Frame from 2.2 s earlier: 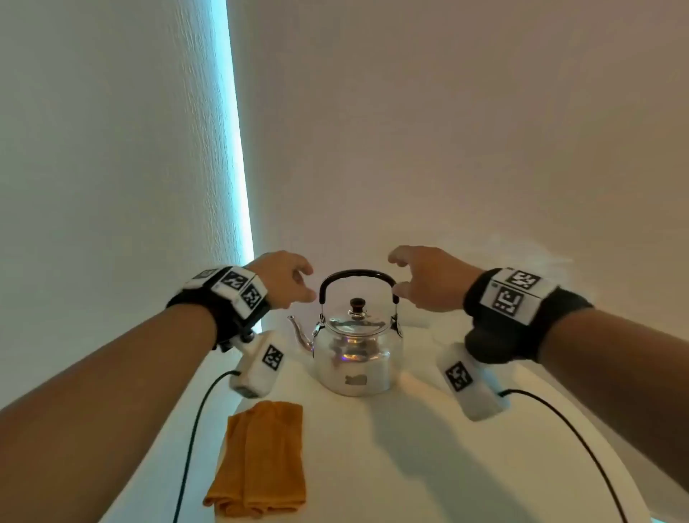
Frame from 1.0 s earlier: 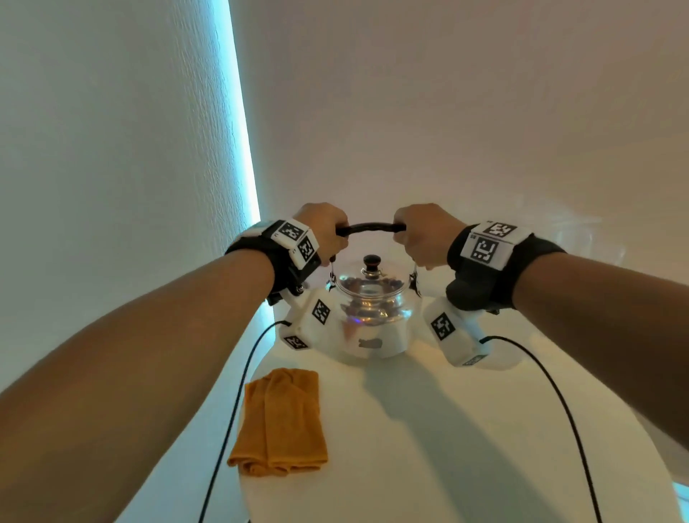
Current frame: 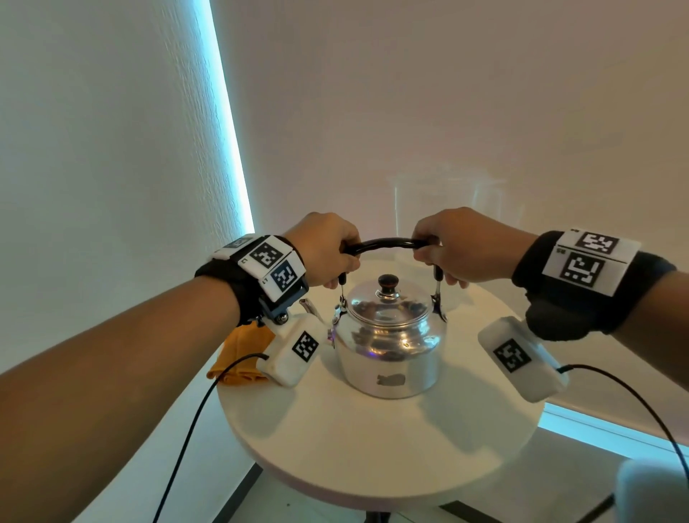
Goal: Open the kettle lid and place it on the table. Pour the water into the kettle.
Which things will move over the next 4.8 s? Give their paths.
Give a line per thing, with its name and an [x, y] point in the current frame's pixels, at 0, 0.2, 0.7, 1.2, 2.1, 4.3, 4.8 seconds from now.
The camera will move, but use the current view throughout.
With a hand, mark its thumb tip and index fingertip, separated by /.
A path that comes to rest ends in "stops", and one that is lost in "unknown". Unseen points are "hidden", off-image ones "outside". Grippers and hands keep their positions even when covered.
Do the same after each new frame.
metal kettle lid with black knob: [388, 302] [388, 304] [383, 307] [383, 307] [386, 309] [298, 411] [298, 411]
left hand: [361, 258]/[361, 256] [361, 259]/[360, 259] [356, 261]/[356, 262] [353, 257]/[358, 258] [400, 291]/[383, 288] unknown
right hand: [414, 248]/[416, 257] [414, 251]/[418, 259] [409, 251]/[414, 262] [410, 248]/[410, 263] [405, 271]/[390, 269] unknown

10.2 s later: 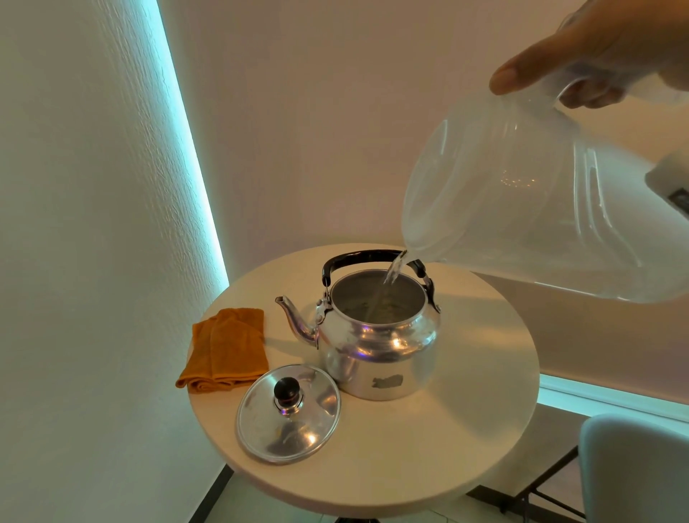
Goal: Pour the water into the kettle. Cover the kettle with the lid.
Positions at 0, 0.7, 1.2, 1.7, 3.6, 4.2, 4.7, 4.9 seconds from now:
metal kettle lid with black knob: [287, 413] [287, 413] [287, 413] [287, 413] [287, 413] [292, 413] [355, 282] [373, 290]

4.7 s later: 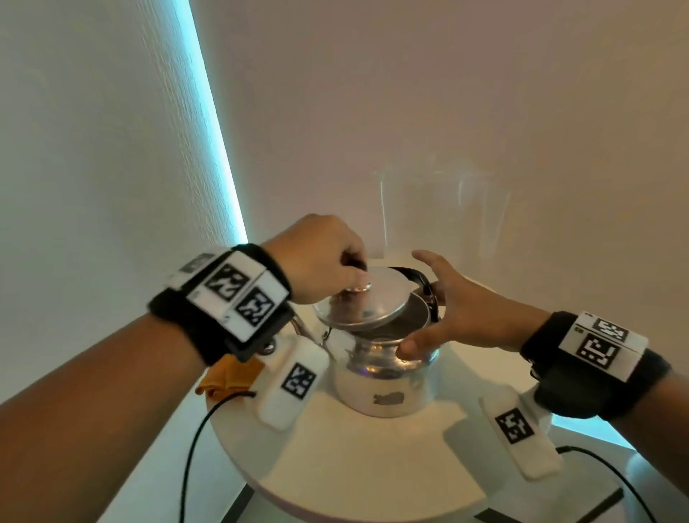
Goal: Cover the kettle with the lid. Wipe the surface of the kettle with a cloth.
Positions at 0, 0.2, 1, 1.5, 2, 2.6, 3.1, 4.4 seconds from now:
metal kettle lid with black knob: [362, 298] [380, 306] [382, 311] [382, 312] [382, 313] [384, 307] stops
orange cloth: [229, 378] [229, 378] [229, 378] [229, 378] [229, 378] [241, 368] [288, 337] [402, 357]
left hand: [372, 275]/[368, 273] [395, 286]/[390, 283] [398, 292]/[393, 284] [395, 295]/[394, 283] [382, 281]/[379, 261] [264, 351]/[270, 330] [323, 292]/[340, 273] [413, 344]/[410, 312]
right hand: [405, 349]/[411, 252] [406, 342]/[413, 249] [408, 345]/[409, 257] [404, 336]/[395, 285] [404, 334]/[393, 292] [396, 319]/[390, 281] [417, 293]/[400, 279] [417, 301]/[403, 293]

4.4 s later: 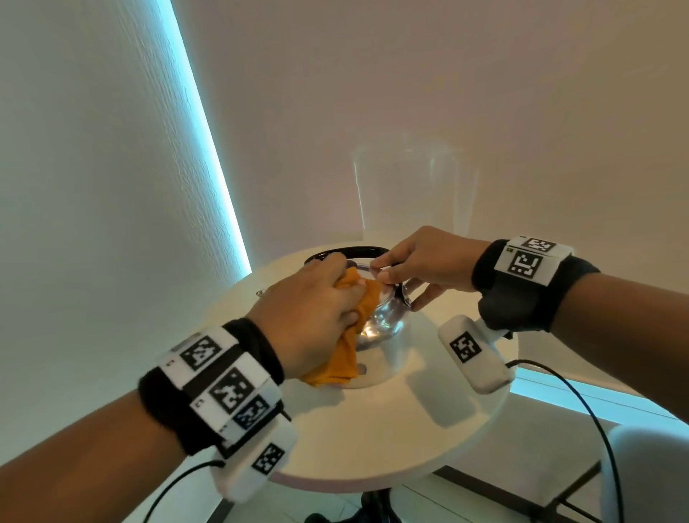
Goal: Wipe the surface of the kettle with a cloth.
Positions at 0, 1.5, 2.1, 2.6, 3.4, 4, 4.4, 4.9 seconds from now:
silver metal kettle: [368, 332] [362, 333] [354, 323] [350, 324] [351, 323] [355, 332] stops
orange cloth: [344, 329] [376, 339] [393, 321] [388, 319] [353, 368] [294, 381] [294, 349] [331, 352]
left hand: [369, 319]/[372, 289] [393, 341]/[400, 304] [385, 359]/[397, 347] [405, 371]/[402, 363] [380, 377]/[386, 369] [298, 370]/[308, 369] [301, 300]/[315, 297] [340, 316]/[343, 303]

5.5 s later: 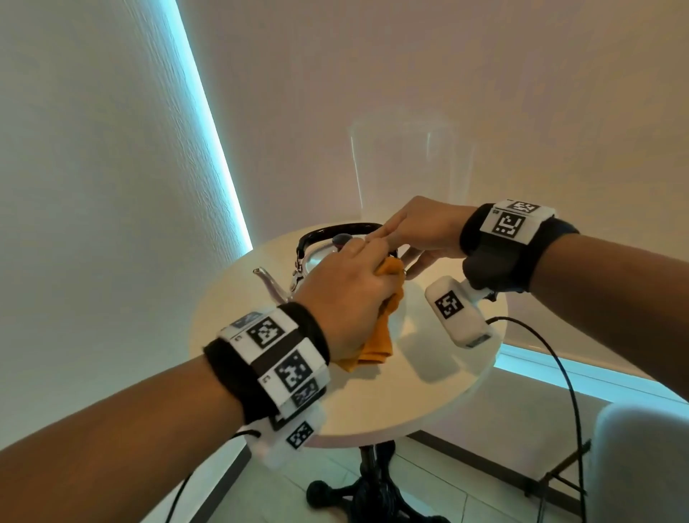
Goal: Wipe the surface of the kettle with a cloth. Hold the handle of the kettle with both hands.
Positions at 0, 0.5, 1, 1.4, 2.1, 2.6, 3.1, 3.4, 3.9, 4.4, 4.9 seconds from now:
silver metal kettle: [350, 302] [349, 299] [348, 298] [342, 300] [340, 300] [338, 301] [337, 304] [338, 303] [342, 304] [343, 304] [335, 301]
orange cloth: [377, 315] [370, 318] [343, 334] [307, 337] [221, 312] [231, 306] [229, 305] [198, 306] stops
left hand: [396, 302]/[396, 286] [374, 337]/[388, 307] [373, 355]/[377, 360] [323, 352]/[325, 350] [235, 282]/[237, 268] [260, 316]/[249, 281] [258, 313]/[248, 278] [187, 321]/[184, 316] [284, 219]/[278, 214] [308, 236]/[315, 235] [299, 224]/[312, 207]
right hand: [377, 252]/[367, 250] [374, 250]/[368, 247] [376, 251]/[367, 249] [370, 253]/[364, 249] [368, 248]/[359, 246] [368, 248]/[356, 245] [366, 247]/[358, 233] [371, 239]/[378, 226] [365, 224]/[366, 234] [370, 227]/[367, 239] [366, 215]/[358, 205]

